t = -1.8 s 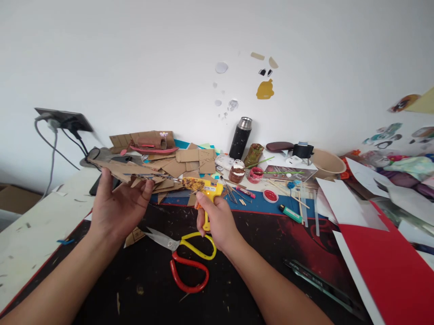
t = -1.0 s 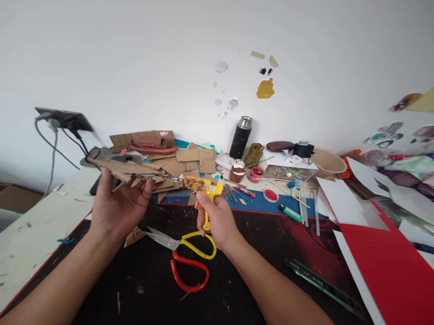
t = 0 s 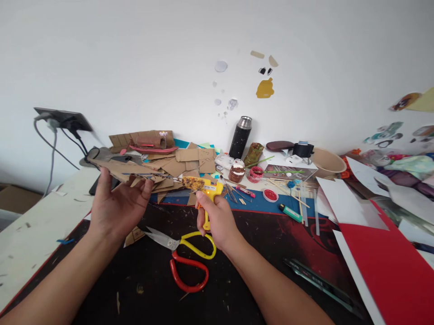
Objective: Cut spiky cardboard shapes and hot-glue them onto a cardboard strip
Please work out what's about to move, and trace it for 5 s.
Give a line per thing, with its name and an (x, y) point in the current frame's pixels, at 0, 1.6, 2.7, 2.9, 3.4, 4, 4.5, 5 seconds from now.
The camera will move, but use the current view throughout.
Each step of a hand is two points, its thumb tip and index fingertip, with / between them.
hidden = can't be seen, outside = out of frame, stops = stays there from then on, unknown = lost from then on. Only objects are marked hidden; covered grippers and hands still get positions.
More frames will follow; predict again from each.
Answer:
yellow hot glue gun: (205, 186) (206, 187) (171, 219) (173, 215) (176, 215) (184, 213) stops
spiky printed cardboard piece: (128, 169) hidden (111, 165) (113, 165) (121, 168) (152, 179) (159, 182) (158, 182)
right hand: (194, 188)/(196, 208) (193, 187)/(195, 206) (171, 218)/(188, 232) (176, 216)/(193, 227) (185, 207)/(196, 220) (179, 209)/(191, 190) (185, 204)/(192, 196) (188, 203)/(192, 199)

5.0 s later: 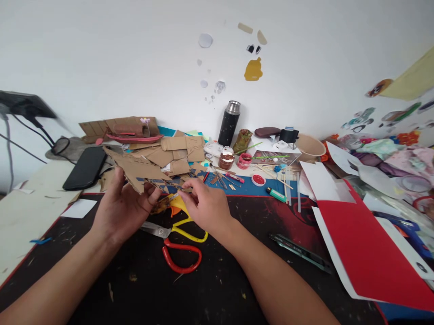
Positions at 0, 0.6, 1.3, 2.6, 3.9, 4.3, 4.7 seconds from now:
spiky printed cardboard piece: (142, 172) (142, 171) (141, 170) (134, 166) (137, 168) (146, 172) (141, 169)
left hand: (124, 162)/(135, 153) (123, 162)/(136, 152) (128, 163)/(135, 151) (124, 159)/(130, 150) (123, 159)/(129, 154) (138, 165)/(136, 156) (134, 162)/(139, 154)
right hand: (177, 191)/(181, 188) (179, 191)/(180, 189) (180, 191)/(180, 191) (186, 186)/(184, 188) (168, 201)/(176, 183) (173, 194)/(181, 195) (177, 192)/(182, 194)

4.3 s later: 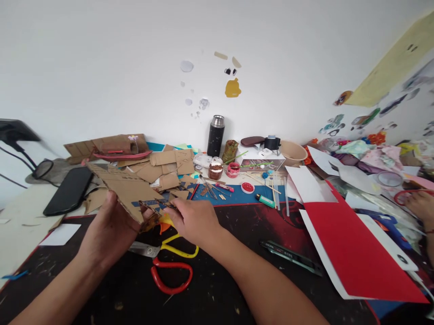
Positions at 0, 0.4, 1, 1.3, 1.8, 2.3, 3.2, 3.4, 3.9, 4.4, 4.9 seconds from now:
spiky printed cardboard piece: (132, 190) (127, 187) (126, 188) (119, 185) (111, 183) (117, 184) (115, 185) (116, 184) (115, 184) (110, 184) (111, 185)
left hand: (123, 183)/(122, 174) (120, 181)/(125, 172) (116, 178)/(117, 169) (101, 175)/(113, 173) (91, 176)/(107, 172) (98, 185)/(111, 170) (93, 187)/(108, 168) (94, 188)/(107, 169) (94, 188)/(103, 168) (89, 181)/(102, 166) (92, 179)/(101, 166)
right hand: (162, 209)/(171, 210) (165, 207)/(171, 208) (168, 206)/(171, 209) (170, 206)/(169, 207) (171, 192)/(171, 209) (165, 193)/(161, 216) (160, 198)/(167, 216) (161, 198)/(168, 215) (162, 199)/(165, 215) (163, 199)/(166, 215) (163, 202)/(170, 203)

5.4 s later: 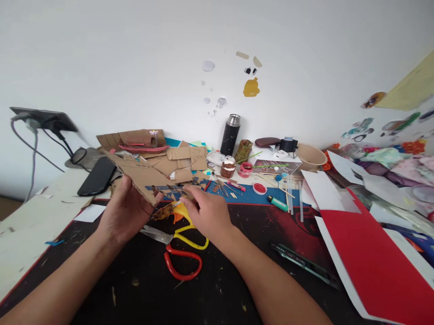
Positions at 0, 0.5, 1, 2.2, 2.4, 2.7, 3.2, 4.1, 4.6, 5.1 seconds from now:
spiky printed cardboard piece: (146, 178) (144, 177) (142, 174) (144, 175) (142, 174) (141, 174) (137, 173) (140, 172) (136, 173) (142, 177)
left hand: (134, 172)/(136, 159) (133, 170)/(136, 158) (131, 168)/(136, 156) (133, 178)/(142, 157) (130, 177)/(139, 157) (130, 175)/(136, 156) (128, 171)/(134, 156) (131, 173)/(138, 155) (125, 164)/(132, 156) (136, 168)/(143, 161)
right hand: (179, 198)/(178, 190) (182, 196)/(179, 195) (182, 197)/(182, 187) (181, 195)/(180, 199) (182, 195)/(180, 198) (183, 195)/(180, 199) (182, 194)/(181, 196) (183, 195)/(180, 199) (186, 193)/(184, 198) (186, 187)/(184, 198)

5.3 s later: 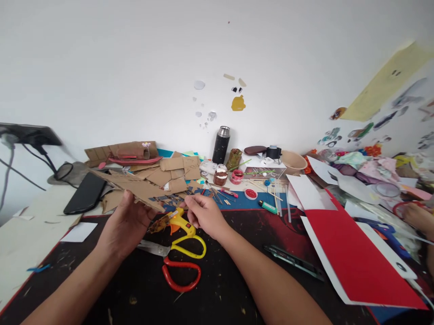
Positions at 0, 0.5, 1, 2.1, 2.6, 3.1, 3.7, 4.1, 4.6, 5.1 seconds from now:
left hand: (137, 185)/(140, 174) (138, 185)/(141, 178) (137, 184)/(138, 184) (137, 184)/(142, 173) (136, 183)/(142, 178) (138, 186)/(144, 175) (133, 185)/(140, 176) (132, 189)/(139, 171) (132, 191)/(141, 169) (130, 190)/(135, 171)
right hand: (181, 195)/(181, 209) (180, 198)/(182, 209) (177, 204)/(181, 209) (180, 202)/(180, 210) (180, 203)/(179, 210) (179, 204)/(179, 210) (179, 204)/(178, 211) (179, 201)/(179, 210) (179, 199)/(181, 212) (180, 196)/(179, 210)

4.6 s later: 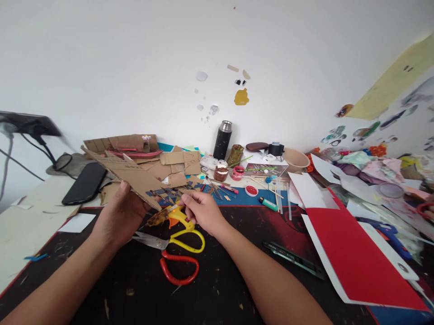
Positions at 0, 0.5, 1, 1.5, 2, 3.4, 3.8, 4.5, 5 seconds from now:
left hand: (130, 182)/(140, 161) (128, 182)/(134, 163) (129, 182)/(137, 162) (128, 180)/(132, 159) (129, 183)/(138, 162) (126, 179)/(132, 162) (128, 178)/(132, 164) (129, 173)/(136, 164) (135, 176)/(138, 164)
right hand: (178, 193)/(180, 206) (179, 190)/(178, 204) (176, 190)/(181, 207) (178, 187)/(178, 204) (175, 192)/(178, 206) (180, 189)/(182, 202) (183, 188)/(184, 201) (178, 199)/(181, 194) (177, 199)/(177, 197)

